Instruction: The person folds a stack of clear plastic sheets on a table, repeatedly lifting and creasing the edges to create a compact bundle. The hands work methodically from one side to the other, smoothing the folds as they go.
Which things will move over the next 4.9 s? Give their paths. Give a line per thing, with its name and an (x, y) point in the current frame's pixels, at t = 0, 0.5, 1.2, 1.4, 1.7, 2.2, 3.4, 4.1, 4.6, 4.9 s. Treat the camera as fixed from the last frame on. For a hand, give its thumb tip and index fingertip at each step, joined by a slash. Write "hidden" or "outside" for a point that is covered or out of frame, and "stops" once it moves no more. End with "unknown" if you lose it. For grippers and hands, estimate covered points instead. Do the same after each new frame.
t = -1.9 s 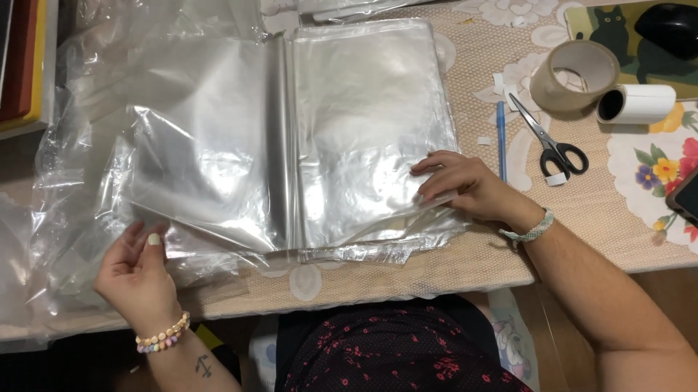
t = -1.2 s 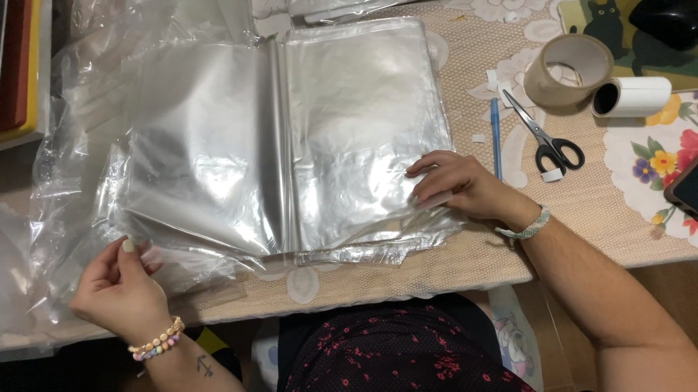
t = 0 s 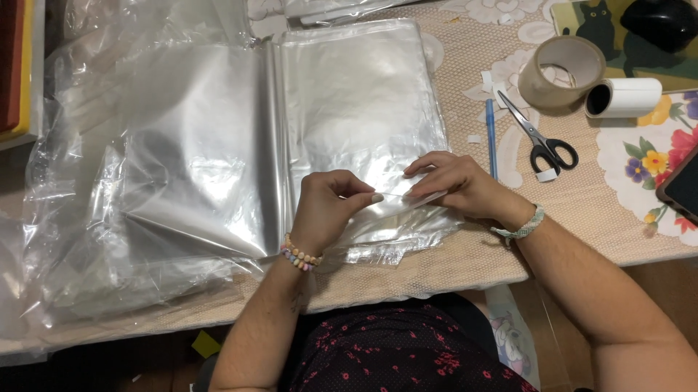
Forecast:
left hand: (377, 195)/(374, 189) (338, 172)/(327, 176) (111, 238)/(81, 234) (89, 281)/(72, 264) (351, 220)/(343, 183) (384, 213)/(389, 158) (190, 220)/(159, 225) (380, 203)/(393, 189) (350, 179)/(352, 165) (331, 171)/(320, 153)
right hand: (417, 201)/(406, 195) (418, 202)/(406, 182) (427, 199)/(402, 201) (427, 201)/(402, 203) (418, 202)/(402, 203) (415, 215)/(404, 215) (416, 206)/(407, 198) (412, 198)/(404, 192) (412, 199)/(398, 156) (414, 207)/(401, 195)

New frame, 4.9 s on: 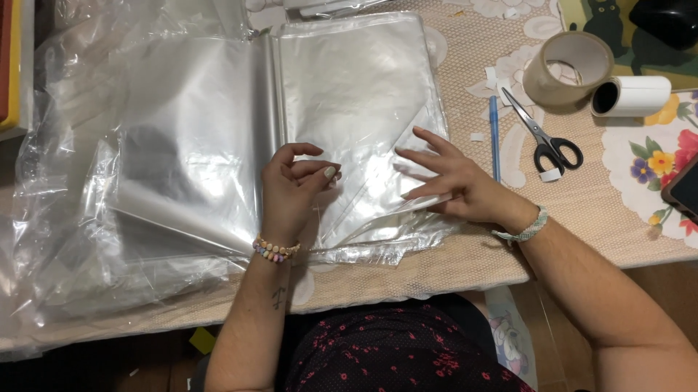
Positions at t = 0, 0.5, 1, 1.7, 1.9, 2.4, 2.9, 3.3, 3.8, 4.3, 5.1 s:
left hand: (331, 171)/(321, 153) (231, 187)/(220, 177) (141, 259)/(52, 270) (401, 192)/(396, 181) (389, 178)/(391, 176) (328, 166)/(307, 146) (141, 273)/(85, 250) (379, 197)/(385, 170) (390, 178)/(385, 172) (170, 215)/(145, 203) (396, 189)/(404, 180)
right hand: (416, 209)/(403, 196) (414, 210)/(407, 201) (416, 206)/(410, 197) (416, 192)/(411, 171) (414, 191)/(410, 154) (412, 205)/(403, 162) (423, 196)/(419, 130) (417, 193)/(412, 159) (418, 186)/(413, 161) (419, 200)/(409, 166) (416, 189)/(414, 181)

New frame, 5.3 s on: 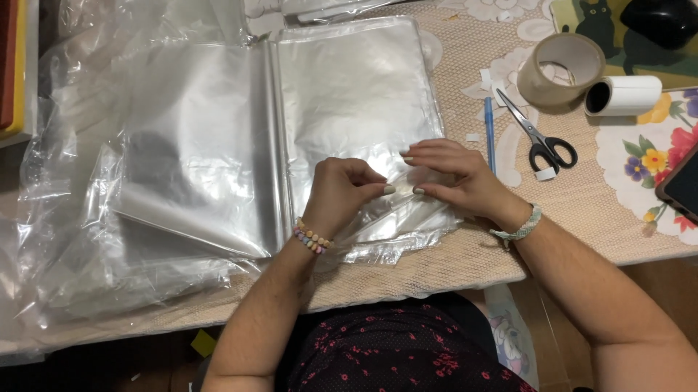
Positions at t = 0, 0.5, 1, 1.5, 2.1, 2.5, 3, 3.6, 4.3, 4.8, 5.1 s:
left hand: (393, 191)/(387, 180) (177, 221)/(160, 213) (252, 215)/(245, 195) (394, 191)/(394, 180) (370, 177)/(352, 178) (350, 162)/(339, 172) (215, 182)/(177, 172) (135, 245)/(84, 245) (377, 179)/(371, 144) (279, 175)/(248, 141) (144, 227)/(104, 214)
right hand: (411, 188)/(404, 163) (415, 199)/(403, 177) (413, 192)/(410, 182) (417, 187)/(411, 178) (415, 187)/(408, 162) (414, 188)/(406, 158) (418, 193)/(411, 190) (420, 196)/(408, 191) (417, 206)/(409, 203) stops

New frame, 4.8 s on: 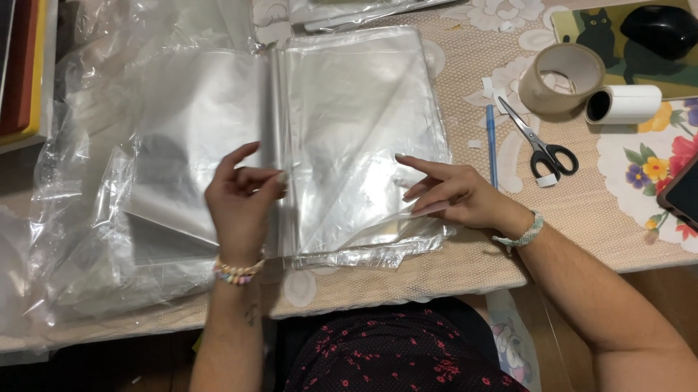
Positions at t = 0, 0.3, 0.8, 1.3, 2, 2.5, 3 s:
left hand: (285, 179)/(256, 144) (153, 227)/(116, 214) (290, 210)/(285, 183) (289, 181)/(290, 168) (151, 237)/(108, 229) (393, 213)/(409, 203) (382, 197)/(376, 172)
right hand: (419, 215)/(411, 210) (419, 212)/(408, 208) (416, 214)/(408, 211) (416, 212)/(410, 210) (416, 211)/(408, 205) (417, 202)/(410, 194) (419, 198)/(434, 130)

